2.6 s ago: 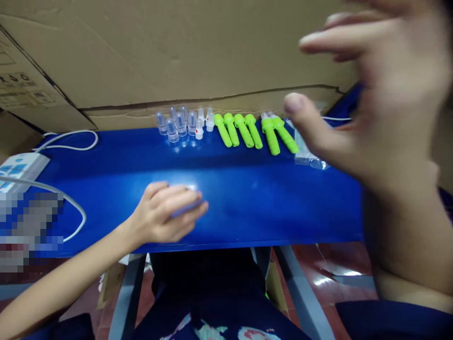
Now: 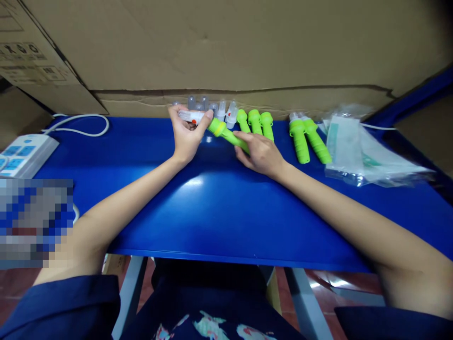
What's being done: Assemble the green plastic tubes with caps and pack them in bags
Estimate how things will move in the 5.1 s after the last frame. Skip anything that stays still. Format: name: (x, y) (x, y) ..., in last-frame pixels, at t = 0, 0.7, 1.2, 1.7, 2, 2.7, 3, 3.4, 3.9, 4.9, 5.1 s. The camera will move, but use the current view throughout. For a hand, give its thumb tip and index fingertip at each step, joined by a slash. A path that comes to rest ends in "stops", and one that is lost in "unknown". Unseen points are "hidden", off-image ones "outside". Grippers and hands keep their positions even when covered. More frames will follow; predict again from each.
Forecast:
green plastic tube: (231, 137) (234, 139) (232, 141) (233, 141) (235, 139) (234, 144) (232, 146) (234, 143) (237, 148) (273, 144) (279, 144)
white cap with red dot: (193, 116) (194, 124) (193, 122) (196, 122) (203, 122) (204, 127) (203, 132) (205, 128) (215, 132) (259, 122) (266, 120)
left hand: (208, 114)/(189, 105) (211, 119)/(192, 112) (209, 116)/(195, 110) (213, 119)/(192, 104) (205, 114)/(198, 114) (204, 116)/(196, 120) (207, 117)/(199, 122) (210, 118)/(205, 118) (231, 142)/(216, 121) (228, 131)/(221, 122) (227, 132)/(222, 124)

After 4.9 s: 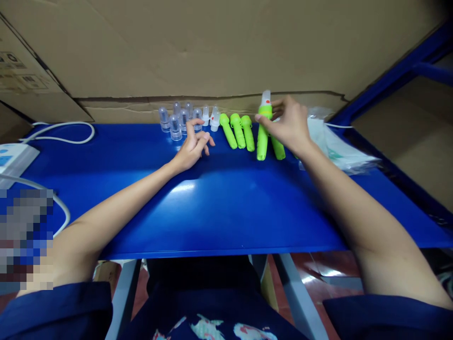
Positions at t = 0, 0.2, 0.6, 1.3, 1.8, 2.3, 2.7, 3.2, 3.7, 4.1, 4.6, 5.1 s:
green plastic tube: (256, 143) (260, 143) (267, 142) (267, 140) (275, 131) stops
green plastic tube: (248, 133) (248, 133) (248, 133) (248, 133) (248, 133) (248, 141) (249, 141) (251, 141) (251, 141) (251, 145) (251, 148) (235, 159)
white cap with red dot: (239, 124) (245, 123) (256, 120) (260, 118) stops
white cap with red dot: (214, 121) (214, 121) (214, 121) (214, 121) (214, 121) (214, 121) (215, 125) (216, 129) (216, 133) (209, 142) stops
left hand: (211, 133)/(205, 125) (211, 134)/(207, 127) (211, 135)/(208, 128) (212, 136)/(210, 133) (212, 137)/(211, 135) (212, 139)/(212, 136) (217, 135)/(222, 116) (215, 125)/(220, 118) (214, 134)/(220, 125) (211, 142)/(213, 134) (206, 147)/(207, 140) (203, 146)/(206, 140)

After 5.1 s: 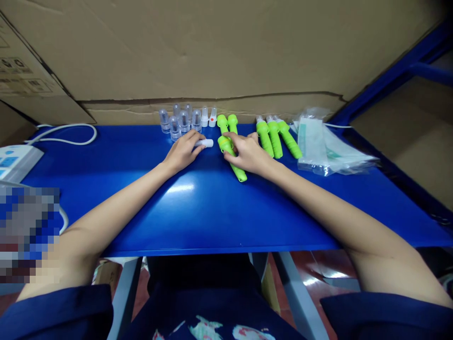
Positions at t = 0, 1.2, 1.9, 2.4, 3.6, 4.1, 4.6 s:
green plastic tube: (233, 159) (229, 148) (227, 145) (224, 148) (234, 168) (235, 171) (250, 144)
white cap with red dot: (205, 143) (205, 139) (206, 139) (202, 144) (204, 154) (206, 149) (245, 116)
left hand: (203, 146)/(206, 141) (203, 139)/(205, 134) (205, 139)/(207, 134) (206, 144)/(209, 140) (211, 160)/(210, 139) (211, 153)/(210, 139) (208, 147)/(210, 140)
right hand: (225, 152)/(222, 134) (225, 152)/(219, 132) (228, 149)/(220, 135) (226, 151)/(217, 141) (219, 167)/(209, 156) (218, 166)/(211, 154) (240, 132)/(245, 121)

